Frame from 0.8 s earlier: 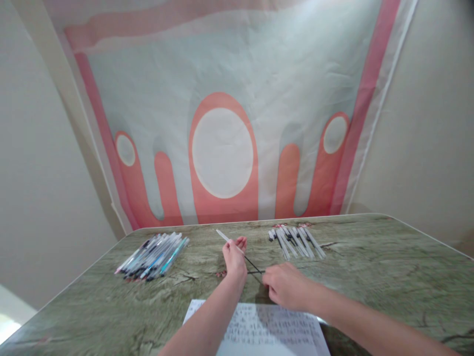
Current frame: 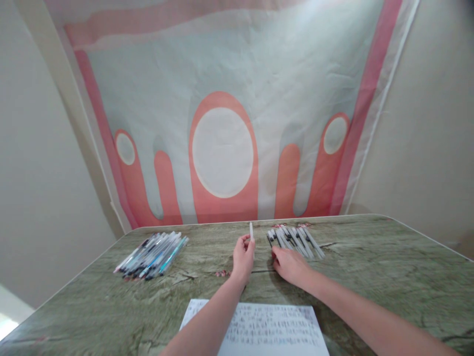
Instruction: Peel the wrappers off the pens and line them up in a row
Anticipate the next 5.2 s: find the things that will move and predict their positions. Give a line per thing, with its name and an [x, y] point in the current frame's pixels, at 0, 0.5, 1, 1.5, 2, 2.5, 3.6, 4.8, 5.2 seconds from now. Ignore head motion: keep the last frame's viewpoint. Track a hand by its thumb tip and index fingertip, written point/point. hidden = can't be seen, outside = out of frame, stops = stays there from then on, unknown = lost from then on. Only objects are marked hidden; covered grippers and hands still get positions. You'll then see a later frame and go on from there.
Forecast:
clear plastic pen: [252, 239] [268, 247] [283, 255] [277, 249] [266, 243] hidden hidden [274, 249] [274, 249]
left hand: [254, 241]/[252, 237] [270, 254]/[266, 241] [271, 259]/[271, 250] [270, 260]/[273, 252] [260, 254]/[262, 245] [260, 255]/[263, 245] [257, 253]/[257, 243] [186, 250]/[184, 246] [185, 250]/[181, 247]
right hand: [279, 260]/[276, 259] [276, 257]/[264, 249] [281, 250]/[276, 242] [280, 255]/[276, 248] [269, 249]/[264, 243] [271, 247]/[266, 242] [271, 241]/[262, 233] [237, 305]/[230, 292] [239, 302]/[230, 292]

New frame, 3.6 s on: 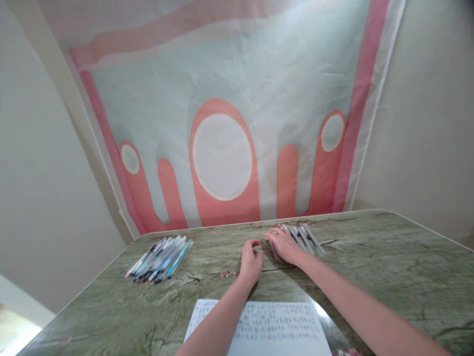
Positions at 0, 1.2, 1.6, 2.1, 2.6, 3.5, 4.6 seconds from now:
clear plastic pen: hidden hidden [185, 254] [191, 258] [237, 250] [259, 268] [262, 266]
left hand: [259, 253]/[259, 244] [192, 253]/[189, 249] [191, 253]/[186, 251] [194, 254]/[190, 255] [240, 238]/[244, 238] [264, 243]/[265, 252] [262, 248]/[262, 248]
right hand: [272, 241]/[263, 234] [241, 303]/[234, 291] [243, 301]/[233, 291] [243, 300]/[234, 290] [258, 243]/[255, 239] [262, 238]/[261, 247] [260, 230]/[262, 232]

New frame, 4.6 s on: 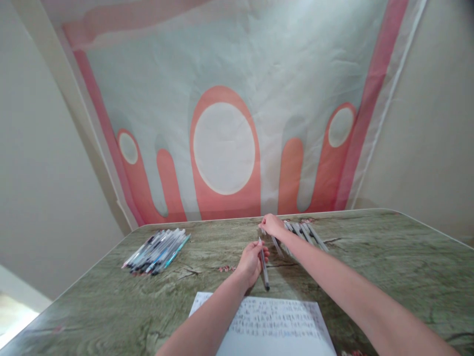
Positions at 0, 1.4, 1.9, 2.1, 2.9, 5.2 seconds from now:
clear plastic pen: [263, 262] [261, 256] [257, 248] [256, 247] [255, 249] [263, 236]
left hand: [263, 244]/[263, 244] [256, 239]/[257, 238] [246, 234]/[245, 232] [242, 232]/[243, 232] [243, 232]/[243, 237] unknown
right hand: [260, 226]/[263, 227] [263, 239]/[262, 245] [260, 252]/[262, 261] [260, 253]/[262, 261] [259, 254]/[262, 263] [268, 247]/[267, 252]

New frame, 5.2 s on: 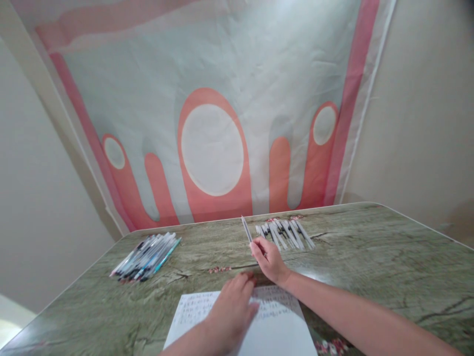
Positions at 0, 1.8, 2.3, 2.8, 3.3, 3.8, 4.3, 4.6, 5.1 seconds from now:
clear plastic pen: [249, 235] hidden [412, 278] [422, 261] [381, 241] [337, 229] [255, 244] [249, 242] [247, 242]
white paper with handwriting: hidden hidden [417, 308] [420, 282] [379, 255] [374, 257] stops

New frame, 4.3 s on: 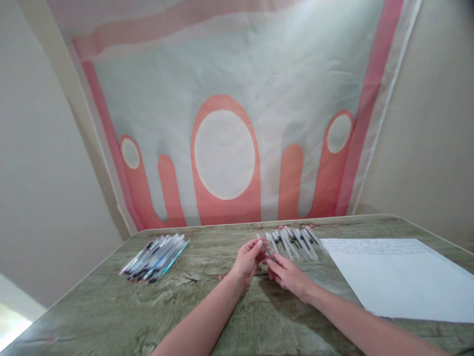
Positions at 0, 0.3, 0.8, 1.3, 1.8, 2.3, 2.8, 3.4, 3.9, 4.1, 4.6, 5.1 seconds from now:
clear plastic pen: [268, 251] [261, 248] [260, 248] [257, 248] [258, 248] [258, 248] [257, 248] [255, 247] [231, 239] [228, 240] [263, 255] [260, 246]
thin black ink refill: hidden hidden hidden hidden hidden hidden hidden hidden [259, 256] [264, 253] [268, 253] hidden
left hand: [260, 241]/[263, 239] [249, 238]/[251, 238] [248, 239]/[249, 240] [245, 238]/[246, 239] [246, 239]/[246, 240] [245, 239]/[246, 241] [245, 239]/[246, 241] [244, 238]/[244, 240] [221, 233]/[224, 236] [220, 233]/[223, 238] [261, 242]/[260, 245] [262, 237]/[262, 238]
right hand: [269, 257]/[266, 264] [277, 254]/[271, 271] [273, 260]/[272, 274] [273, 261]/[273, 271] [273, 258]/[272, 267] [273, 259]/[272, 268] [271, 261]/[273, 266] [274, 262]/[274, 264] [274, 268]/[275, 274] [277, 265]/[278, 272] [277, 263]/[278, 270] [275, 267]/[275, 272]

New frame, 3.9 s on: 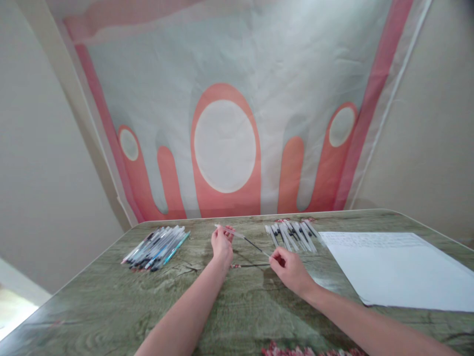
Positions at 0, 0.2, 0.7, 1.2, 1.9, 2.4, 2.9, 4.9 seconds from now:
clear plastic pen: [230, 231] [227, 232] [263, 246] [261, 237] [266, 242] stops
thin black ink refill: [258, 247] [263, 244] [267, 244] hidden hidden [269, 240] hidden hidden
left hand: [220, 226]/[223, 228] [219, 225]/[223, 230] [260, 234]/[259, 237] [261, 230]/[261, 230] [269, 235]/[263, 239] [263, 243]/[264, 237] [263, 244]/[266, 237] unknown
right hand: [273, 259]/[273, 265] [275, 256]/[277, 262] [275, 255]/[276, 261] [273, 258]/[273, 263] [273, 258]/[272, 263] [276, 245]/[274, 245] [271, 232]/[269, 230] [264, 288]/[258, 293]

